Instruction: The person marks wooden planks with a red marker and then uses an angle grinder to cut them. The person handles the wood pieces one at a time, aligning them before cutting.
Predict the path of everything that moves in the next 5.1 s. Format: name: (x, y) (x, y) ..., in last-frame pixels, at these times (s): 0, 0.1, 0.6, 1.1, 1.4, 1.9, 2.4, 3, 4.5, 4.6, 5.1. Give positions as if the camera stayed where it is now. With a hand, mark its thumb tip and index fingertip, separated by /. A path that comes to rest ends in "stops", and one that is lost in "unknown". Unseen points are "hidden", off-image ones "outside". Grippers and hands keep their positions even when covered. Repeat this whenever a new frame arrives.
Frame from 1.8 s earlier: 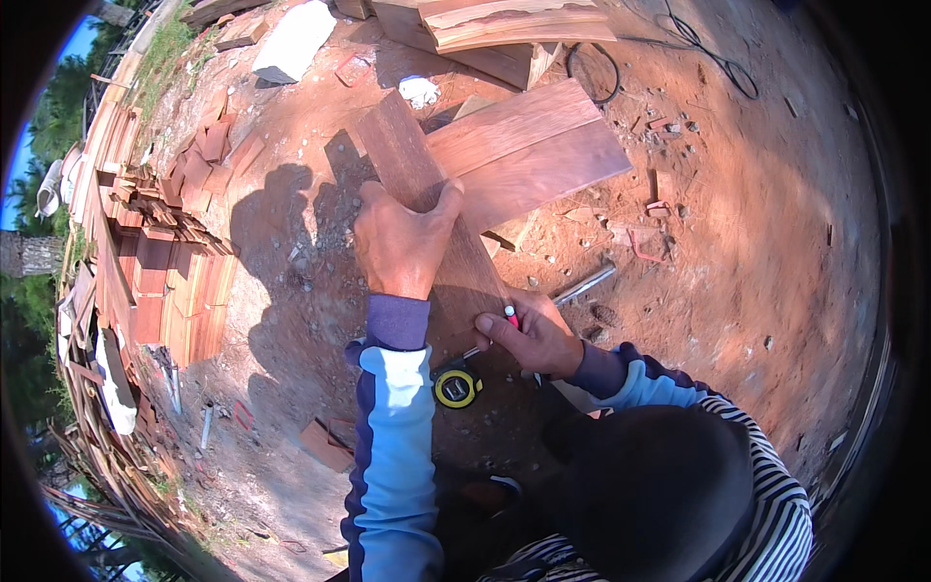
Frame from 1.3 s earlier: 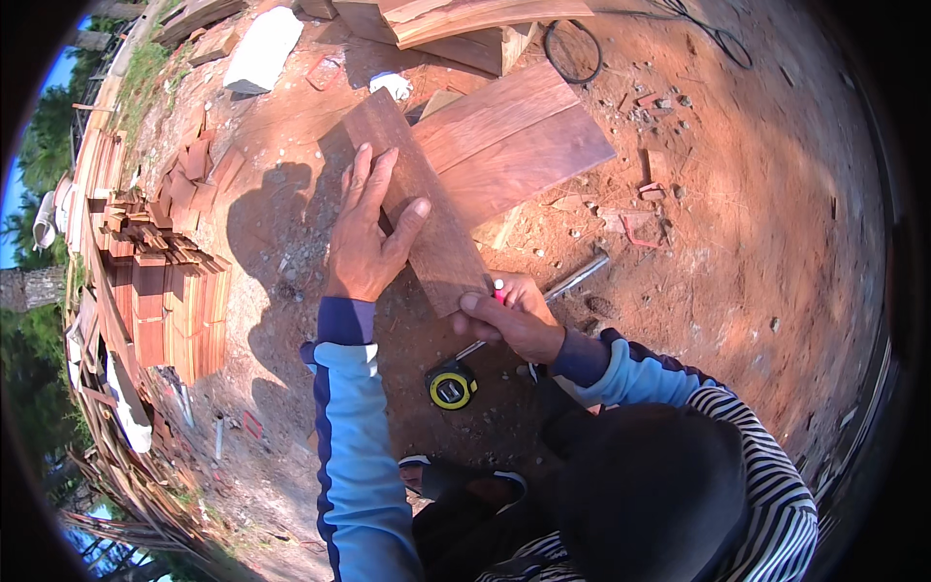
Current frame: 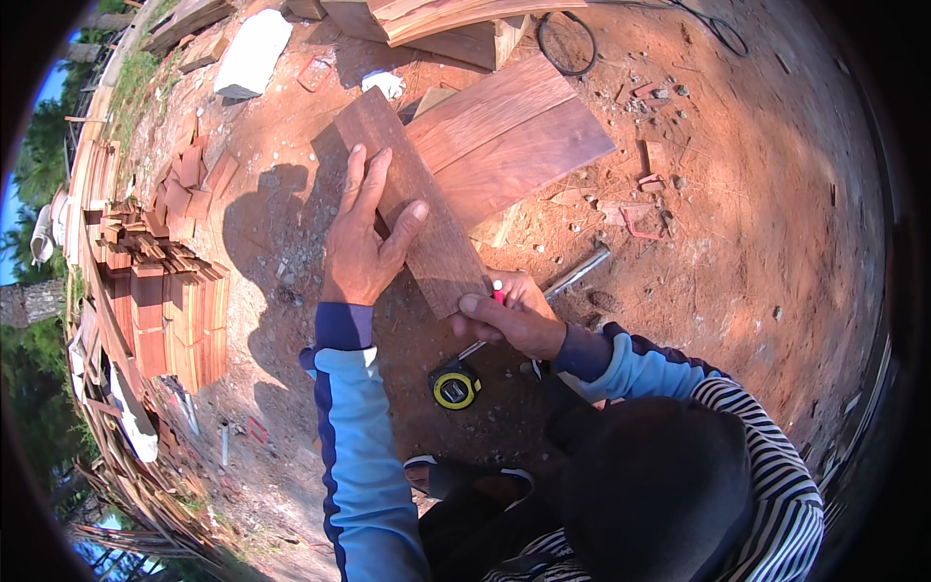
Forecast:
red marker: (498, 294) (496, 295) (497, 294) (501, 294) (503, 293) (503, 292) (506, 290) (507, 292) (447, 100) (446, 102) (436, 107)
right hand: (464, 301)/(451, 307) (464, 300)/(450, 306) (465, 302)/(448, 303) (466, 301)/(452, 300) (468, 300)/(453, 302) (468, 299)/(456, 303) (471, 297)/(456, 302) (470, 295)/(463, 308) (429, 88)/(438, 111) (426, 96)/(434, 113) (417, 110)/(425, 120)

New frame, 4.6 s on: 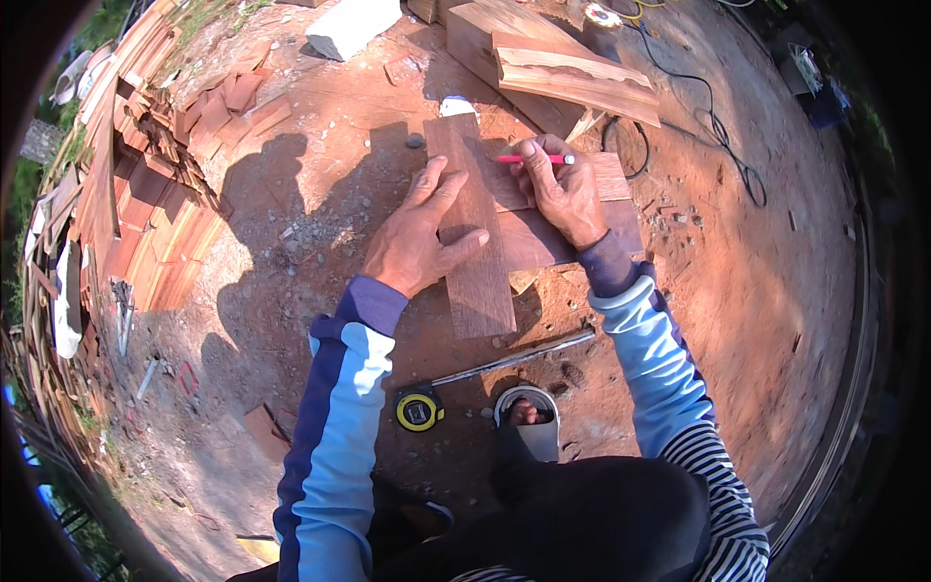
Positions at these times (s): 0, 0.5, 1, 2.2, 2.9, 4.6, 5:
narrow brown wooden plank: hidden (474, 222) (476, 225) (471, 223) (290, 335) (271, 343) (271, 343)
red marker: (532, 159) (524, 159) (532, 196) (621, 218) (541, 353) (303, 385) (303, 385)
right hand: (523, 146)/(516, 162) (511, 154)/(506, 164) (520, 188)/(519, 205) (627, 201)/(589, 206) (536, 339)/(519, 331) (526, 304)/(516, 295) (621, 163)/(630, 147)

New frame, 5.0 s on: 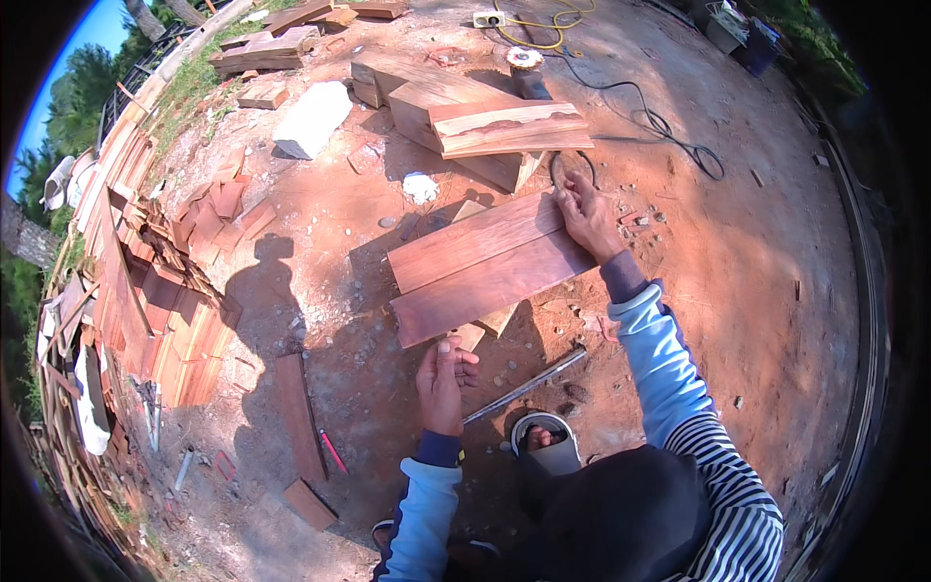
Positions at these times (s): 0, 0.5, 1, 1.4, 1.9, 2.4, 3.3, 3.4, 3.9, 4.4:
pair of reddish wooden planks: (492, 263) (489, 277) (489, 294) (489, 292) (483, 307) (408, 323) (353, 376) (352, 349) (278, 286) (273, 322)
left hand: (444, 344)/(465, 349) (420, 305)/(431, 308) (466, 323)/(476, 320) (460, 322)/(471, 318) (462, 311)/(470, 313) (417, 334)/(421, 314) (330, 374)/(348, 357) (331, 358)/(348, 341) (270, 306)/(279, 284) (237, 540)/(277, 511)
right hand: (561, 194)/(567, 176) (568, 241)/(568, 240) (579, 281)/(576, 301) (583, 292)/(572, 306) (562, 317)/(564, 331) (496, 390)/(481, 353) (483, 439)/(471, 423) (486, 435)/(475, 420) (596, 398)/(566, 377) (610, 545)/(576, 531)

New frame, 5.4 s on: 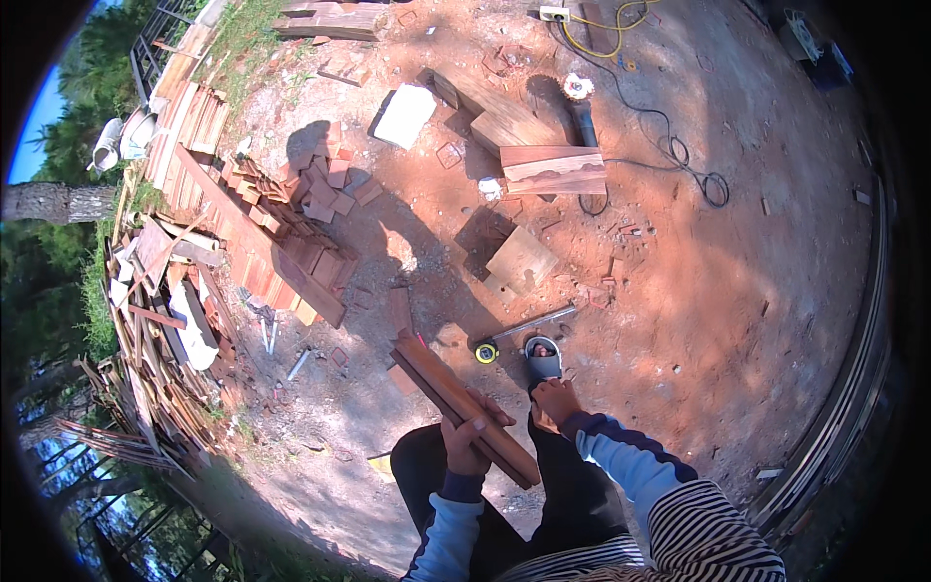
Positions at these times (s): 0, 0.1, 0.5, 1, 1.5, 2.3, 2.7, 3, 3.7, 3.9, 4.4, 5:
pair of reddish wooden planks: (463, 410) (456, 392) hidden hidden hidden (335, 156) (268, 173) (246, 181) (287, 180) (288, 178) (292, 178) (285, 191)
left hand: (480, 422)/(479, 397) (472, 406)/(474, 378) (403, 279)/(423, 280) (288, 226)/(307, 223) (307, 184)/(326, 182) (334, 153)/(343, 151) (261, 165)/(270, 159) (237, 169)/(246, 162) (282, 170)/(285, 166) (284, 170)/(290, 166) (290, 170)/(293, 166) (286, 185)/(286, 181)
right hand: (538, 406)/(538, 398) (537, 398)/(538, 390) (548, 361)/(549, 366) (533, 274)/(532, 282) (500, 229)/(502, 236) (540, 142)/(535, 121) (569, 196)/(555, 156) (566, 196)/(549, 157) (566, 192)/(553, 154) (565, 188)/(558, 157) (560, 178)/(553, 139) (563, 178)/(560, 137)

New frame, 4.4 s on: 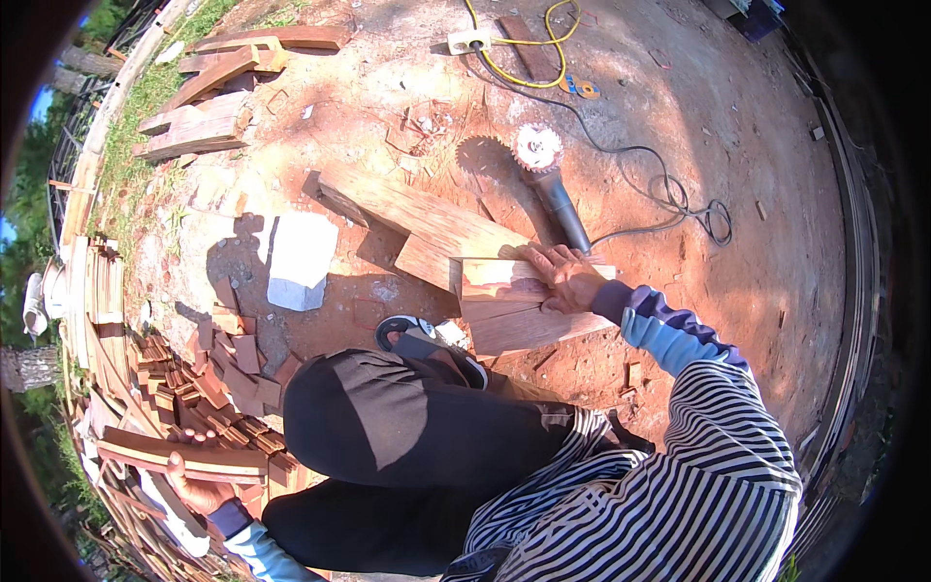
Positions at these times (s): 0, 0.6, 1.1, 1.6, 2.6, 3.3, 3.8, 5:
pair of reddish wooden planks: (180, 457) (184, 476) (184, 478) (181, 481) (187, 484) (181, 467) (187, 470) (202, 449)
stack of two-tone wooden planks: (531, 298) (522, 288) (526, 267) (532, 308) (507, 283) (344, 244) (291, 246) (295, 260)
left hand: (172, 453)/(174, 431) (179, 472)/(178, 455) (173, 474)/(172, 454) (173, 474)/(171, 458) (184, 476)/(177, 462) (203, 471)/(182, 449) (215, 475)/(197, 455) (223, 458)/(190, 439)
right hand: (546, 304)/(521, 248) (549, 301)/(531, 240) (556, 278)/(549, 224) (559, 341)/(548, 300) (551, 307)/(549, 253) (395, 275)/(404, 224) (292, 275)/(315, 250) (439, 273)/(448, 205)

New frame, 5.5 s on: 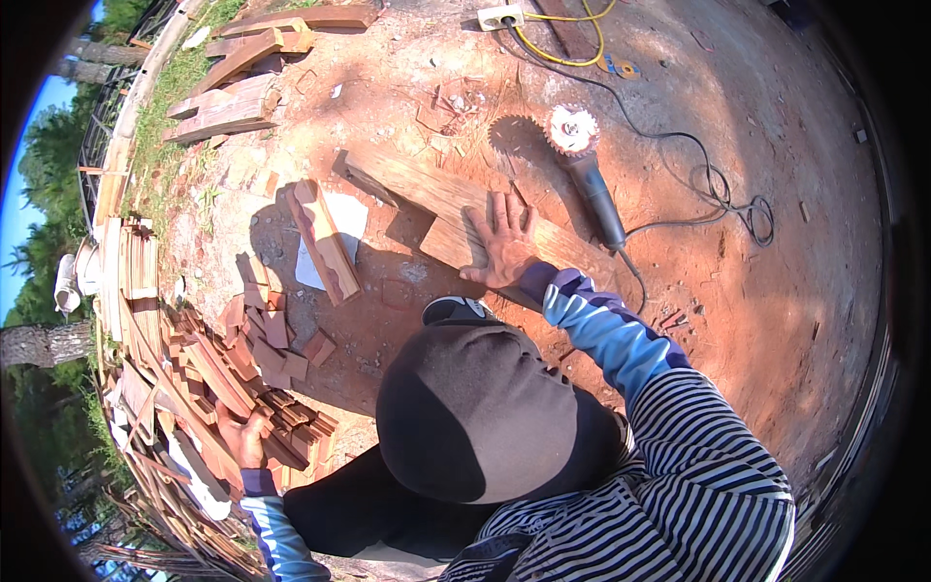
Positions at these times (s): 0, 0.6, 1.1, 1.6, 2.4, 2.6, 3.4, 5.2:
pair of reddish wooden planks: (225, 381) (461, 210) (456, 227) stops
left hand: (261, 411)/(239, 388) (469, 239)/(440, 215) (434, 301)/(386, 268) (430, 287)/(401, 277) (418, 279)/(397, 272) (417, 282)/(397, 272) (434, 296)/(393, 267) (433, 295)/(390, 267)
right hand: (468, 275)/(472, 208) (508, 161)/(508, 162) (515, 155)/(513, 152) (513, 152)/(508, 143) (515, 151)/(515, 142) (515, 151)/(514, 142) (525, 146)/(521, 145) (521, 146)/(517, 141)

